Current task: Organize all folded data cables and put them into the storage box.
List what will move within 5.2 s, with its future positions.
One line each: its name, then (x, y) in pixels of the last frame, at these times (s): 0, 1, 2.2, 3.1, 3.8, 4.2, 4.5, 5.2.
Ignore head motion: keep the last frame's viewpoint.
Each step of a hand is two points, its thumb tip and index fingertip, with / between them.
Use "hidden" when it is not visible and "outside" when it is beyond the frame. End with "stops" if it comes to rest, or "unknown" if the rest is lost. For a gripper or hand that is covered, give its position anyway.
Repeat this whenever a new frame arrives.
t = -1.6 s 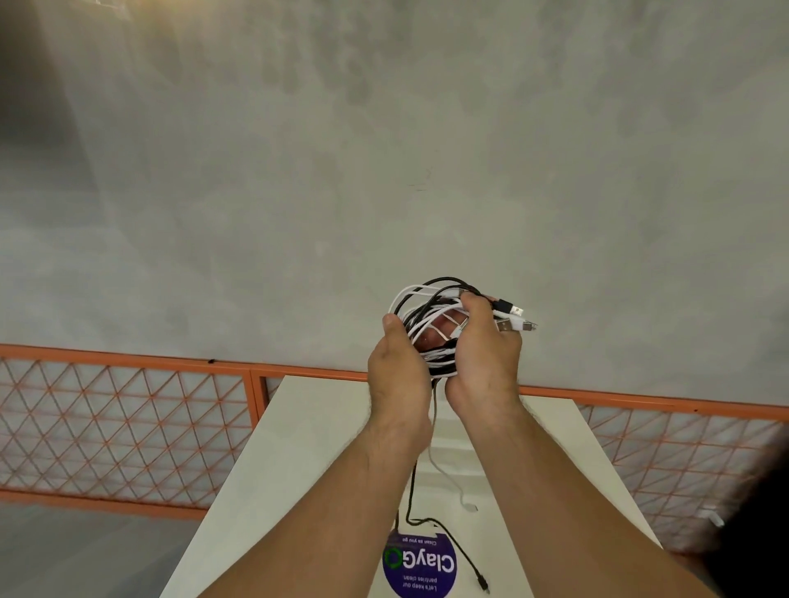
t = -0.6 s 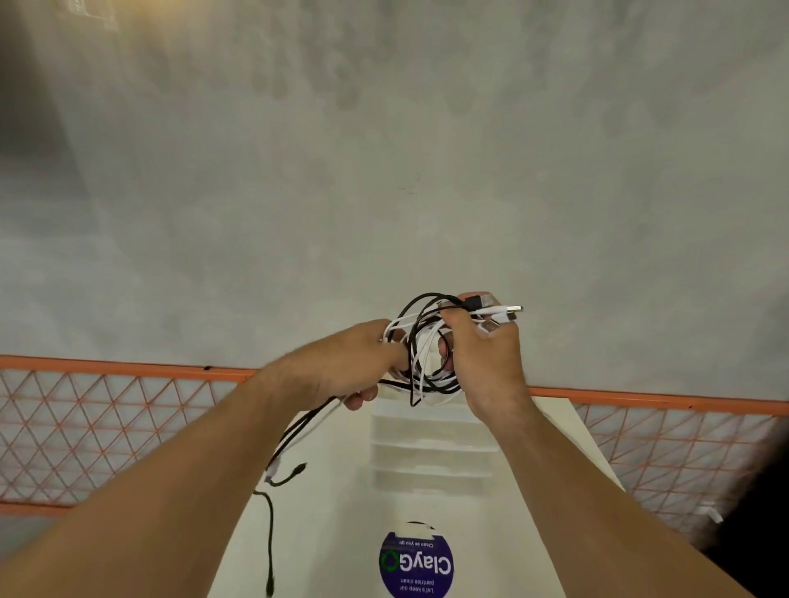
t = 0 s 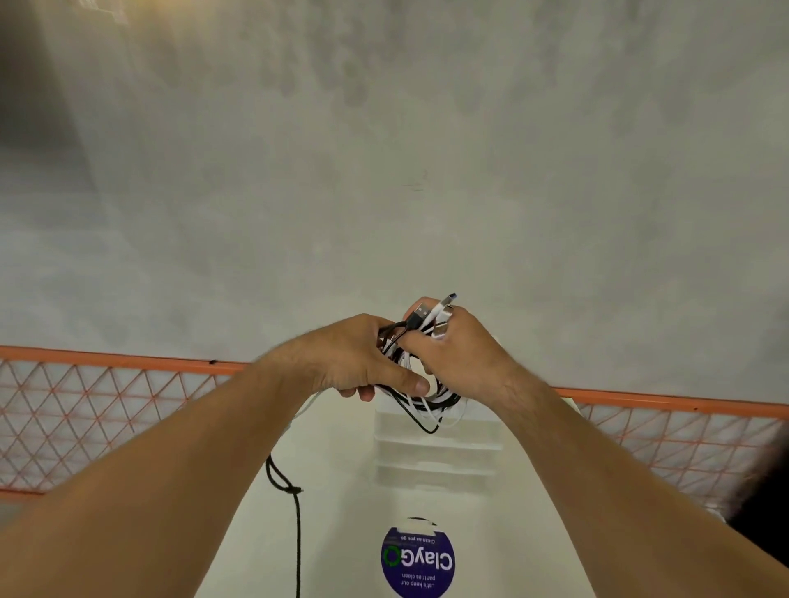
bundle of black and white data cables: (422, 364) (433, 357) (423, 387) (425, 383) (430, 391) (428, 401) (434, 401) (442, 378)
left hand: (430, 393)/(418, 368) (430, 356)/(418, 376) (431, 345)/(430, 360) (427, 342)/(434, 355) (428, 370)/(430, 372) (415, 392)/(435, 380) (458, 453)/(443, 421) (458, 399)/(443, 391)
right hand: (401, 332)/(407, 338) (415, 351)/(425, 326) (433, 393)/(416, 397) (407, 411)/(400, 379) (452, 437)/(442, 412) (467, 403)/(454, 399) (461, 401)/(449, 394) (472, 375)/(462, 366)

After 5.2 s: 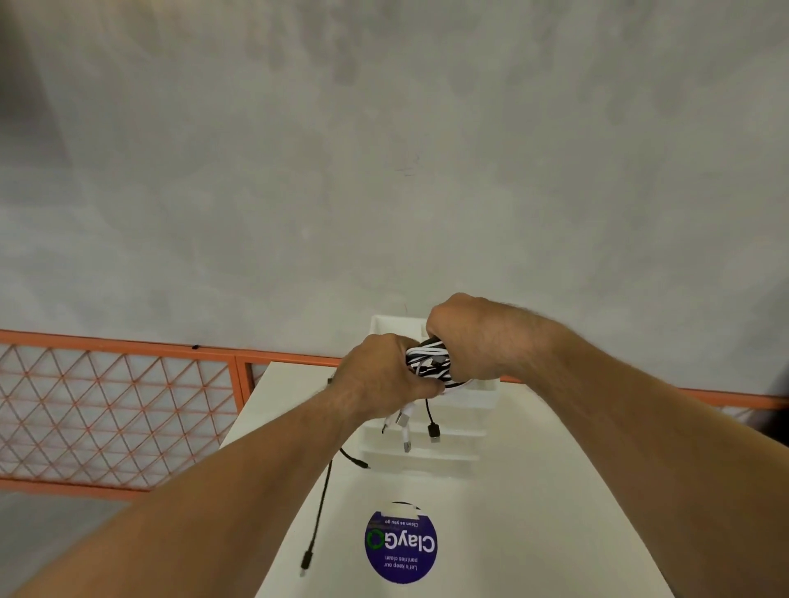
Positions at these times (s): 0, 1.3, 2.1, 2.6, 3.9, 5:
bundle of black and white data cables: (429, 364) (452, 351) (465, 370) (474, 394) (466, 374) (447, 345)
left hand: (445, 385)/(429, 376) (472, 397)/(442, 395) (409, 381)/(409, 381) (459, 357)/(446, 340) (450, 341)/(442, 368) (419, 329)/(424, 347)
right hand: (459, 361)/(449, 352) (431, 323)/(449, 327) (423, 341)/(461, 342) (421, 383)/(451, 366) (436, 361)/(447, 317) (428, 367)/(459, 318)

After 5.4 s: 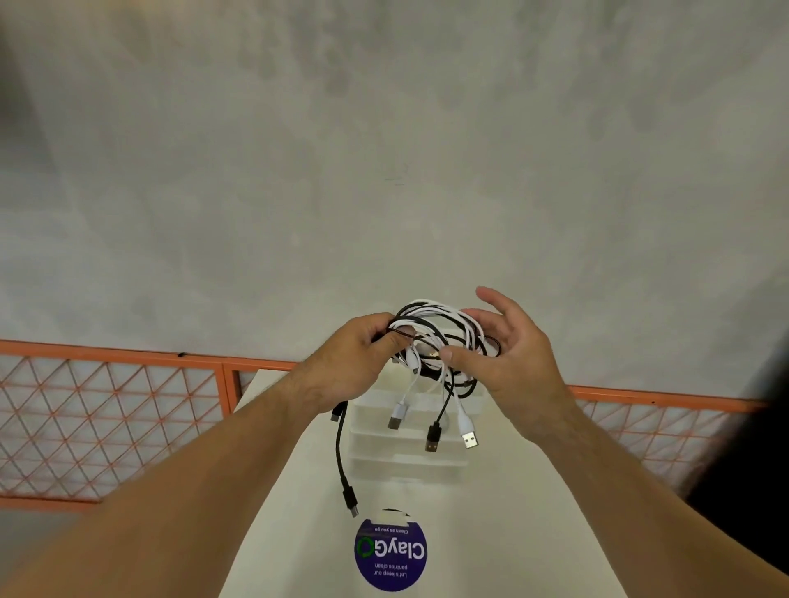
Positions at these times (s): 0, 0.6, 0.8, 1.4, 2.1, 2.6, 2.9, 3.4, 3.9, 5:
bundle of black and white data cables: (438, 345) (427, 362) (416, 385) (430, 375) (422, 399) (436, 401) (432, 400) (414, 368) (418, 383) (438, 378)
left hand: (410, 325)/(416, 345) (420, 374)/(413, 364) (380, 418)/(395, 394) (406, 372)/(415, 368) (430, 323)/(422, 359) (459, 439)/(440, 353) (448, 425)/(433, 345) (435, 379)/(404, 325) (435, 393)/(407, 342) (457, 386)/(434, 331)
right hand: (439, 354)/(475, 289) (428, 353)/(421, 325) (418, 371)/(408, 362) (432, 359)/(421, 349) (408, 376)/(399, 371) (412, 393)/(407, 372) (410, 372)/(416, 337) (448, 342)/(437, 352) (462, 324)/(460, 317) (441, 346)/(436, 351)

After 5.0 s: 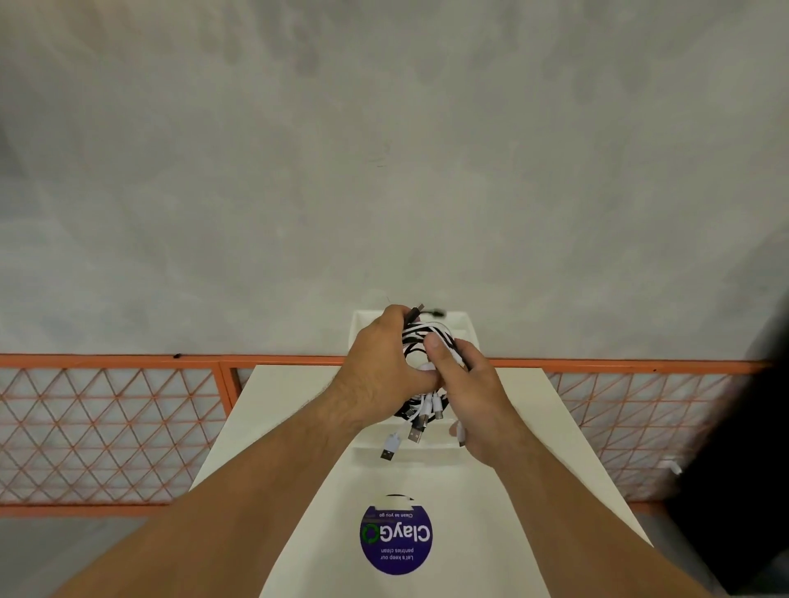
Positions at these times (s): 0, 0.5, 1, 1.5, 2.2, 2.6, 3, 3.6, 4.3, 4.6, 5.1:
bundle of black and white data cables: (427, 364) (441, 374) (442, 401) (438, 407) (441, 429) (415, 431) (393, 389) (382, 378) (425, 381) (427, 410) (427, 410)
clear plastic drawer: (412, 409) (412, 409) (412, 409) (412, 409) (412, 409) (412, 409) (417, 406) (417, 404) (425, 441) stops
left hand: (446, 371)/(420, 316) (462, 383)/(443, 337) (459, 405)/(445, 369) (432, 374)/(440, 379) (432, 414)/(444, 415) (402, 427)/(413, 431) (379, 387)/(388, 389) (377, 376)/(385, 377) (423, 367)/(428, 374) (423, 401)/(429, 406) (419, 406)/(419, 419)
right hand: (426, 331)/(423, 336) (434, 334)/(465, 321) (431, 376)/(443, 367) (457, 356)/(446, 357) (450, 395)/(437, 414) (450, 421)/(431, 427) (420, 381)/(399, 410) (416, 393)/(402, 402) (425, 450)/(411, 471) (428, 456)/(417, 468) (434, 446)/(414, 468)

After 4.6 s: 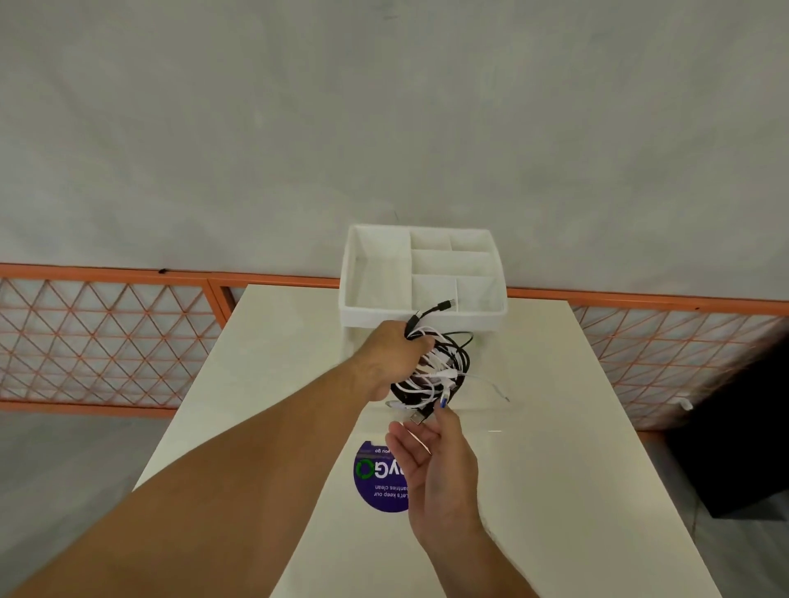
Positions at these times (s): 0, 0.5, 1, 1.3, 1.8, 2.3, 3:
bundle of black and white data cables: (430, 370) (431, 365) (429, 363) (435, 367) (437, 342) (437, 342) hidden
clear plastic drawer: (427, 387) (429, 384) (432, 382) (432, 384) (429, 369) (424, 339) (421, 334)
left hand: (429, 339)/(435, 346) (423, 344)/(423, 357) (430, 347)/(404, 359) (413, 352)/(413, 350) (411, 338)/(417, 348) (402, 310)/(410, 306) (392, 314)/(411, 288)
right hand: (430, 405)/(416, 417) (437, 397)/(412, 416) (433, 401)/(414, 419) (431, 403)/(417, 419) (437, 395)/(419, 412) (417, 356)/(410, 362) (419, 331)/(408, 335)

